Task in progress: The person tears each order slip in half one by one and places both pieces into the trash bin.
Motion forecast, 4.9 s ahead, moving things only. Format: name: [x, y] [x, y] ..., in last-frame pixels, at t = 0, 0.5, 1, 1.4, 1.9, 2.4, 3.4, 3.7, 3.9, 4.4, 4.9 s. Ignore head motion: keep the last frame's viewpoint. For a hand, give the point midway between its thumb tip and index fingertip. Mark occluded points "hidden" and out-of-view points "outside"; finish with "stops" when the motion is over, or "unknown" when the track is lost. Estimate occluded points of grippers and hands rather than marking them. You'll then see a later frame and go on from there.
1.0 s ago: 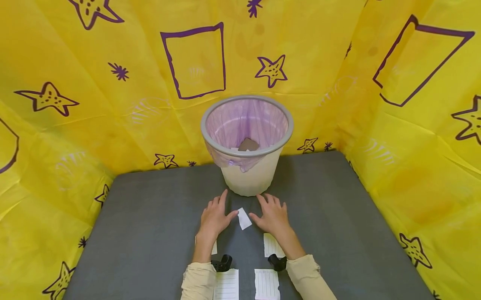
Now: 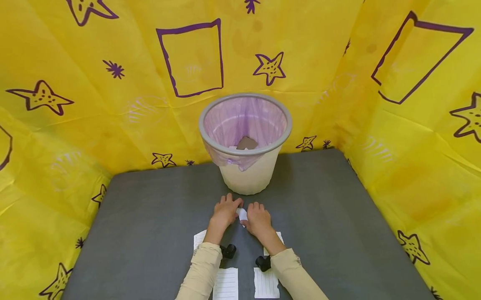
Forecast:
small white order slip: [242, 215] [245, 213] [242, 209] [243, 187] [245, 173] [240, 170] [213, 159] [174, 157] [171, 156] [186, 103] [234, 109]
small torn half of order slip: hidden hidden hidden hidden hidden [253, 166] [278, 153] [308, 145] [314, 141] [304, 100] [263, 109]
left hand: [236, 214] [238, 220] [239, 211] [234, 190] [235, 174] [233, 170] [205, 157] [169, 155] [164, 153] [179, 99] [229, 105]
right hand: [244, 219] [244, 221] [241, 214] [245, 192] [246, 171] [248, 164] [275, 149] [305, 143] [312, 139] [300, 99] [259, 107]

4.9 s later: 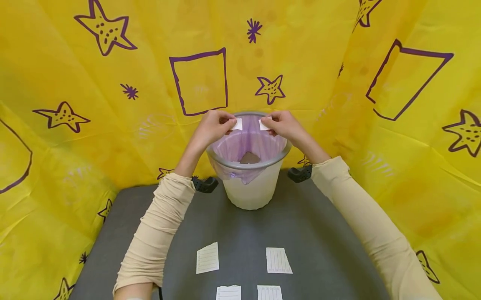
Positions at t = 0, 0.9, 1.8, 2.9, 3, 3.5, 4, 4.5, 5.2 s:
left hand: [233, 121] [220, 112] [181, 163] [205, 219] [206, 220] [204, 224] [201, 229] [198, 237] [202, 255]
right hand: [261, 122] [262, 114] [306, 148] [281, 209] [280, 210] [276, 212] [251, 227] [216, 239] [208, 255]

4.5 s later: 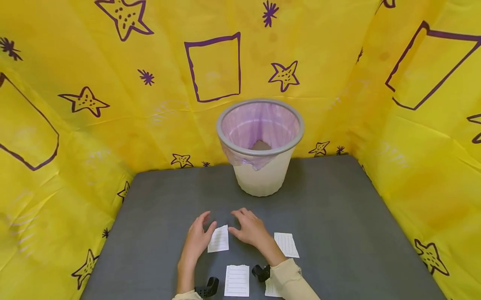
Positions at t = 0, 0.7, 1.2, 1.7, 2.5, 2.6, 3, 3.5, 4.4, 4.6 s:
lined white order slip: [219, 239] [218, 240] [226, 234] [242, 216] [253, 205] [255, 204] [256, 202] [255, 201] [233, 200] [223, 207]
torn half of lined order slip: hidden hidden hidden hidden hidden hidden hidden hidden [271, 198] [287, 199]
left hand: [210, 220] [213, 236] [219, 230] [236, 209] [247, 195] [247, 194] [248, 192] [245, 190] [223, 190] [215, 197]
right hand: [227, 223] [219, 237] [225, 227] [241, 208] [249, 194] [250, 193] [252, 190] [253, 189] [267, 187] [283, 189]

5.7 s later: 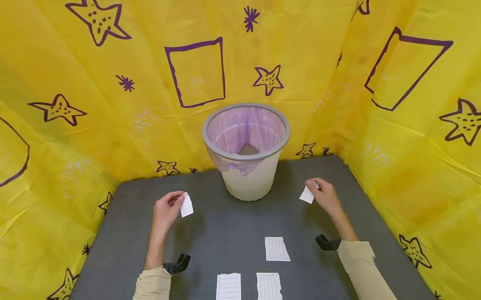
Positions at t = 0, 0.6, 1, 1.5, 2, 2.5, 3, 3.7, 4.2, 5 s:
lined white order slip: [186, 205] [188, 189] [179, 157] [189, 131] [229, 123] hidden hidden hidden hidden hidden
torn half of lined order slip: [307, 194] [304, 180] [311, 150] [299, 127] [264, 125] hidden hidden hidden hidden hidden
left hand: [179, 196] [182, 183] [174, 151] [186, 122] [227, 113] [236, 110] [206, 111] [168, 121] [173, 158] unknown
right hand: [305, 185] [302, 172] [308, 142] [292, 117] [259, 115] [253, 113] [281, 109] [308, 113] [309, 141] [291, 177]

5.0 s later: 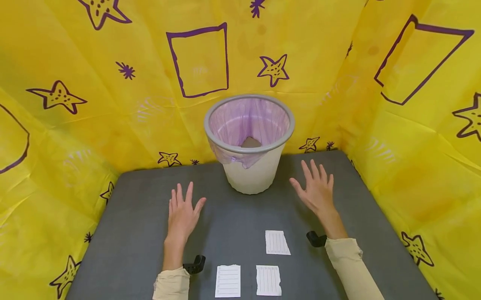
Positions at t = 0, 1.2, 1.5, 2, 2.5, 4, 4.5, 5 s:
lined white order slip: [277, 242] [277, 242] [277, 242] [277, 242] [274, 242] [255, 215] [241, 213] [214, 216]
torn half of lined order slip: hidden hidden hidden hidden hidden hidden [264, 213] [285, 211]
right hand: [295, 172] [274, 212] [271, 230] [273, 239] [273, 240] [255, 207] [259, 204] [283, 201]

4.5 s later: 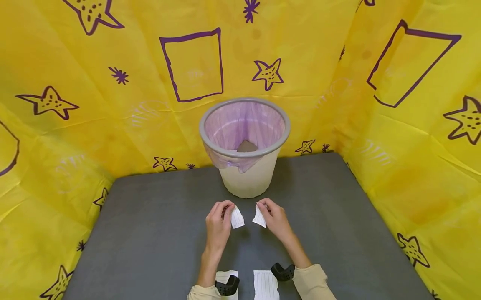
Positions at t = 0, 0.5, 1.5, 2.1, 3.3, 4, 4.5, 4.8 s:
lined white order slip: [237, 217] [211, 221] [188, 200] [183, 159] [237, 139] hidden hidden hidden
torn half of lined order slip: [260, 217] [282, 214] [300, 190] [305, 152] [259, 138] hidden hidden hidden
left hand: [231, 208] [206, 209] [182, 190] [178, 148] [233, 110] [216, 110] [190, 121] [176, 131]
right hand: [256, 208] [279, 204] [297, 183] [299, 143] [253, 115] [270, 111] [299, 114] [306, 119]

